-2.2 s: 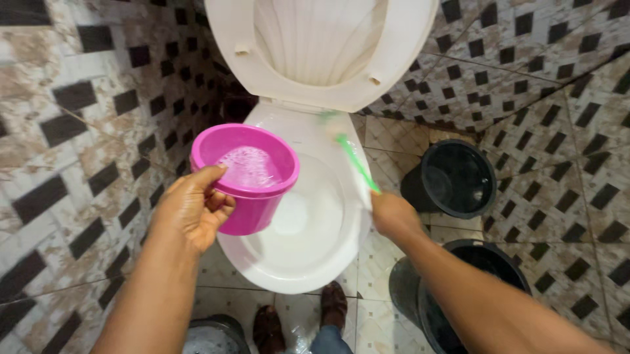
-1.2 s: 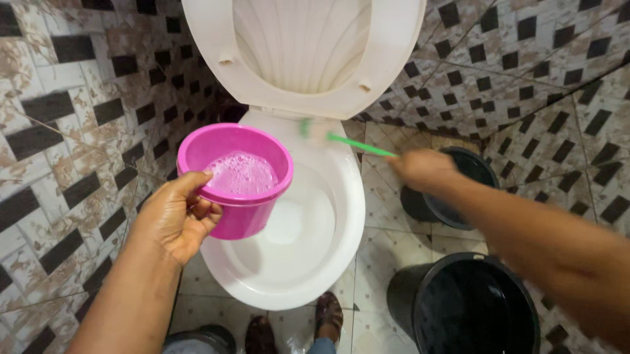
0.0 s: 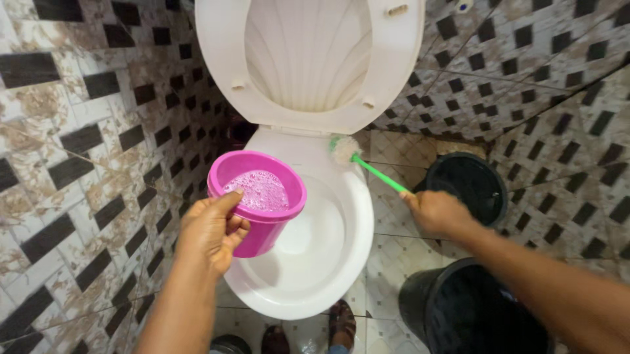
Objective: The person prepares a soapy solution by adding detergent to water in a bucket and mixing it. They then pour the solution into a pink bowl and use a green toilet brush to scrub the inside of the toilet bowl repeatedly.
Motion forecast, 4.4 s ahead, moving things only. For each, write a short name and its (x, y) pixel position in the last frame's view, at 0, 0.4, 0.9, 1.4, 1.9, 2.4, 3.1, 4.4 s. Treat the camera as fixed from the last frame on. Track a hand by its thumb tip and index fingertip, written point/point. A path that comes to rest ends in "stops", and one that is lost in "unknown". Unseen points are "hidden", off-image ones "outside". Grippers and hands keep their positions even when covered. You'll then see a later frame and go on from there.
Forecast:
pink plastic bowl: (257, 199) (267, 182) (249, 167) (242, 190) (251, 183) (244, 195) (217, 210) (192, 219)
green toilet brush: (372, 170) (321, 206) (309, 177) (357, 174) (378, 179) (334, 194) (294, 216) (300, 202)
left hand: (239, 191)/(230, 199) (274, 151)/(264, 168) (222, 154)/(218, 170) (217, 181)/(212, 191) (228, 175)/(223, 183) (231, 181)/(224, 189) (193, 193)/(190, 204) (163, 221)/(157, 232)
right hand: (403, 195)/(420, 213) (347, 232)/(349, 241) (339, 207)/(327, 183) (372, 225)/(370, 198) (373, 204)/(375, 184) (343, 242)/(346, 231) (315, 245)/(314, 230) (323, 234)/(332, 251)

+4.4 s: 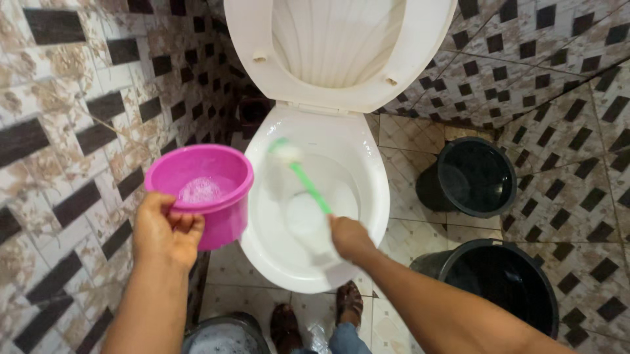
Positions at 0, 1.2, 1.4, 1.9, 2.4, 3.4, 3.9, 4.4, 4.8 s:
pink plastic bowl: (201, 193) (197, 180) (199, 181) (208, 181) (211, 184) (240, 211) (231, 235) (217, 230) (216, 232)
green toilet brush: (306, 183) (285, 158) (306, 160) (291, 173) (383, 185) (350, 210) (346, 256) (327, 260) (321, 262)
left hand: (170, 193)/(165, 204) (171, 183)/(165, 198) (172, 182)/(164, 197) (173, 184)/(167, 199) (177, 184)/(171, 198) (279, 206)/(263, 209) (208, 235)/(203, 238) (188, 239)/(179, 242) (188, 240)/(177, 245)
right hand: (329, 216)/(336, 233) (304, 193)/(305, 221) (313, 191)/(309, 218) (317, 204)/(327, 232) (419, 161)/(415, 166) (373, 219)/(363, 208) (377, 267)/(373, 266) (363, 281)/(355, 267) (350, 276)/(338, 267)

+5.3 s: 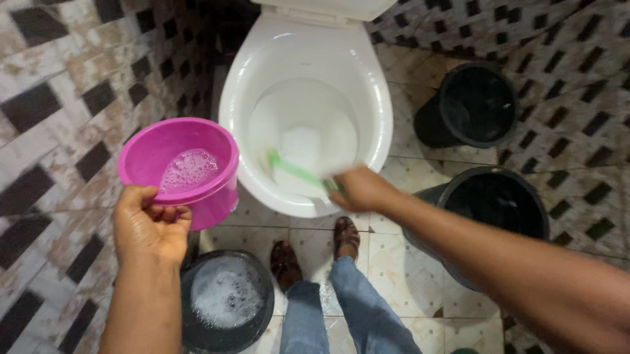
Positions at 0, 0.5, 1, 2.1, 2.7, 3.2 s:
pink plastic bowl: (181, 171) (169, 186) (166, 197) (216, 228) (247, 251) (283, 206)
green toilet brush: (300, 174) (323, 180) (271, 117) (339, 202) (343, 220) (374, 182)
left hand: (148, 187)/(139, 203) (136, 203)/(126, 219) (140, 218)/(133, 233) (187, 242)/(179, 261) (219, 260)/(212, 273) (260, 209)/(251, 212)
right hand: (333, 196)/(326, 184) (361, 222)/(371, 229) (315, 138)/(325, 141) (374, 242)/(381, 253) (375, 266)/(379, 273) (390, 223)/(389, 236)

